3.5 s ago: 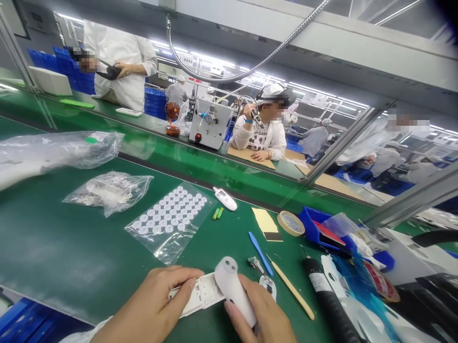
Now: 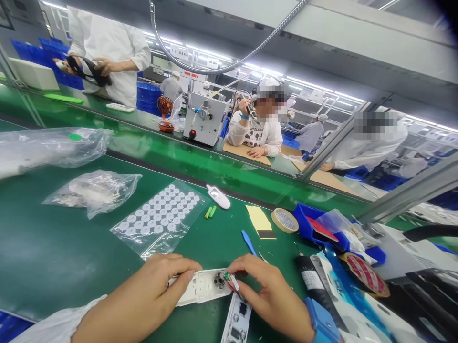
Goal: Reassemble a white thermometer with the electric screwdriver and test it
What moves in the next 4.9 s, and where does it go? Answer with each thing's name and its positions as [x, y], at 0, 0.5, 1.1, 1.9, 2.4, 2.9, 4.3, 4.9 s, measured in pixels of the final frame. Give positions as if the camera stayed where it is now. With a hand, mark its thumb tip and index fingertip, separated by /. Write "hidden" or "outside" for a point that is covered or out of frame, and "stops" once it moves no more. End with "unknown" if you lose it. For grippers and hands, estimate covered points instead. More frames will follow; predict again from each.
white thermometer body shell: [200, 287] [201, 287] [202, 288] [219, 275] [207, 269] [203, 267] [219, 275] [218, 275]
thermometer front panel with circuit board: [237, 321] [231, 322] [229, 322] [229, 328] [233, 314] stops
black electric screwdriver: [320, 293] [320, 293] [320, 293] [320, 293] [320, 293] [343, 340] [331, 282] [324, 281]
left hand: [194, 274]/[204, 270] [197, 270]/[207, 278] [197, 269]/[202, 291] [206, 295]/[216, 283] [194, 276]/[224, 275] [192, 274]/[225, 276] [199, 280]/[215, 284] [200, 282]/[214, 285]
right hand: [235, 279]/[227, 276] [228, 280]/[220, 279] [225, 281]/[219, 282] [239, 289]/[225, 287] [284, 289]/[257, 270] [352, 328]/[320, 316] [398, 335]/[298, 243] [369, 321]/[290, 245]

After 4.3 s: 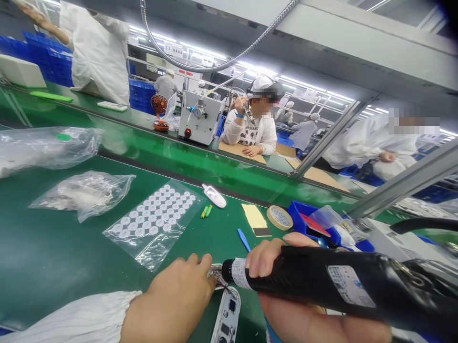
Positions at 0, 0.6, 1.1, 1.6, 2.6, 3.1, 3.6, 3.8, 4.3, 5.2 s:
white thermometer body shell: [216, 273] [215, 274] [216, 280] [216, 279] [204, 276] [198, 275] stops
black electric screwdriver: [322, 277] [316, 276] [271, 242] [260, 236] [352, 217] [314, 197] [335, 194] [333, 198] [417, 276] [392, 303]
right hand: [384, 326]/[290, 241] [357, 315]/[283, 243] [308, 258]/[249, 225] [292, 248]/[235, 225] [395, 225]/[346, 197] [333, 192]/[318, 182] [357, 194]/[332, 180] [364, 194]/[335, 182] unknown

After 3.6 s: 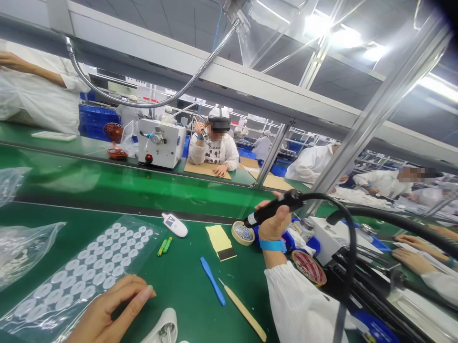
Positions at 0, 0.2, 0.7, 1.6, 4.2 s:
white thermometer body shell: [163, 330] [163, 330] [163, 330] [160, 336] [171, 324]
black electric screwdriver: [273, 208] [271, 212] [275, 323] hidden [119, 325]
left hand: [154, 290]/[152, 303] [152, 291]/[153, 301] [177, 319]/[186, 299] outside/[157, 317] [134, 319]/outside

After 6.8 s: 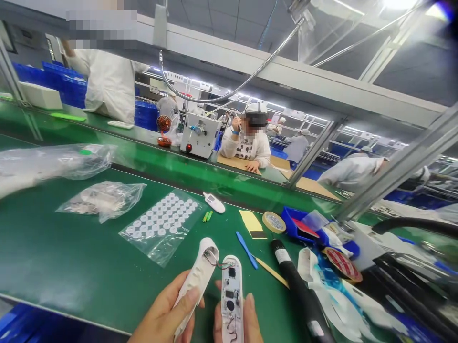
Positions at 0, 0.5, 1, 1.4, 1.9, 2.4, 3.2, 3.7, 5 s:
white thermometer body shell: [197, 281] [200, 287] [206, 269] [203, 282] [208, 284] [211, 275] [241, 293] [230, 290] [232, 292]
thermometer front panel with circuit board: hidden hidden [225, 287] [215, 301] [212, 301] [219, 279] hidden hidden hidden
left hand: [201, 285]/[204, 280] [203, 267]/[204, 261] [213, 267]/[206, 252] [201, 262]/[200, 249] [209, 264]/[204, 246] [237, 319]/[216, 260] [229, 315]/[226, 260] [223, 324]/[215, 266] [241, 305]/[235, 300]

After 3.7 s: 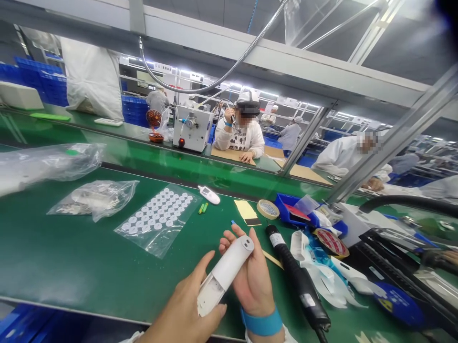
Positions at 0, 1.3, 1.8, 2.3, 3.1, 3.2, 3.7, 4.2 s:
white thermometer body shell: [225, 274] [226, 276] [219, 253] [230, 242] [240, 240] [240, 240] [226, 241] [212, 231]
black electric screwdriver: [297, 277] [297, 277] [297, 277] [294, 260] [295, 253] stops
left hand: [219, 305]/[211, 254] [234, 286]/[230, 283] [222, 262]/[223, 244] [236, 250]/[229, 247] [249, 251]/[244, 246] [248, 251]/[243, 245] [237, 245]/[229, 242] [225, 230]/[221, 231]
right hand: [251, 228]/[235, 226] [249, 232]/[236, 232] [315, 271]/[310, 265] [288, 261]/[282, 238] [245, 229]/[249, 217] [241, 235]/[250, 216] [293, 240]/[290, 251] [298, 262]/[285, 261]

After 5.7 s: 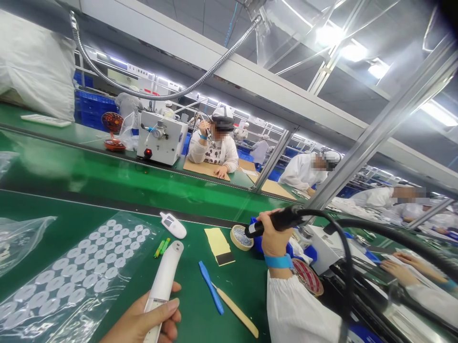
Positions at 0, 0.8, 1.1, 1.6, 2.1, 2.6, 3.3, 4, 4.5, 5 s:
white thermometer body shell: hidden [152, 286] [152, 288] [153, 287] [152, 287] [156, 290] [165, 302] [164, 303] [166, 293] hidden
black electric screwdriver: [276, 221] [260, 320] [256, 326] [255, 330] [253, 334] [254, 336] [248, 342] [242, 339] [285, 233] [266, 225]
right hand: [264, 210]/[271, 213] [257, 287]/[264, 276] [254, 290]/[263, 280] [255, 293]/[263, 283] [258, 297]/[266, 284] [255, 300]/[264, 287] [241, 300]/[249, 289] [232, 298]/[241, 289] [270, 215]/[282, 218] [258, 211]/[261, 212]

